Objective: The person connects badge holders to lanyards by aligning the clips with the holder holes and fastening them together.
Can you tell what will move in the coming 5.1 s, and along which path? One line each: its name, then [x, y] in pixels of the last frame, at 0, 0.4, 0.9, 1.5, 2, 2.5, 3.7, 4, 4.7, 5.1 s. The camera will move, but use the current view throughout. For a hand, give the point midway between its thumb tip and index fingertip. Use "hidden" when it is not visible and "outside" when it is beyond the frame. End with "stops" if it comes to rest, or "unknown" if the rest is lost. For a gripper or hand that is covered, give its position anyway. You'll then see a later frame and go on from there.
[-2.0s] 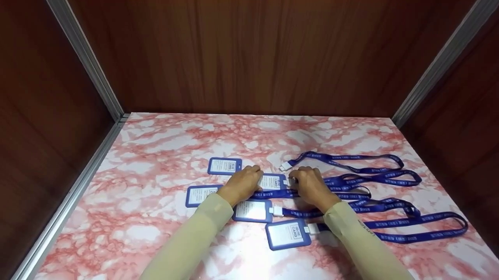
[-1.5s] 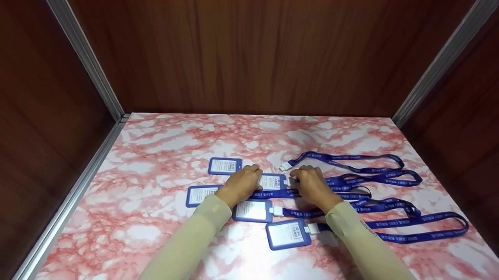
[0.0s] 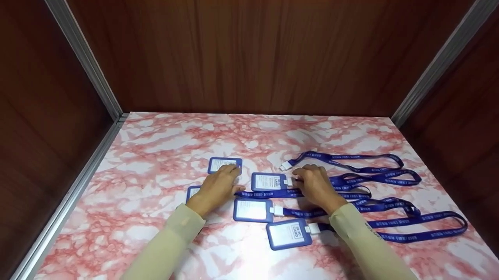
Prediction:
left hand: [246, 176] [239, 175] [233, 176] [227, 179] [226, 183] [227, 187] [228, 189] [229, 188] [229, 182] [229, 174]
right hand: [297, 176] [297, 176] [299, 175] [299, 170] [296, 165] [291, 165] [290, 167] [293, 168] [293, 167] [285, 167]

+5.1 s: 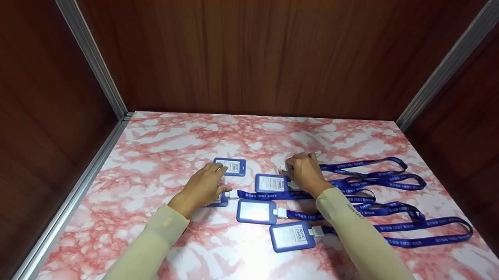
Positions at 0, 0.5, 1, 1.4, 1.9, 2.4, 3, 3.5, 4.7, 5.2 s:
blue lanyard with white clip: [349, 165] [347, 165] [346, 165] [345, 166] [344, 166] [341, 166] [335, 166] [332, 166] [323, 166] [321, 167]
left hand: [233, 175] [235, 168] [233, 166] [232, 165] [231, 165] [231, 166] [232, 169] stops
right hand: [289, 169] [287, 169] [290, 168] [289, 166] [288, 167] [282, 167] [278, 165] [275, 165] [267, 168] [264, 173]

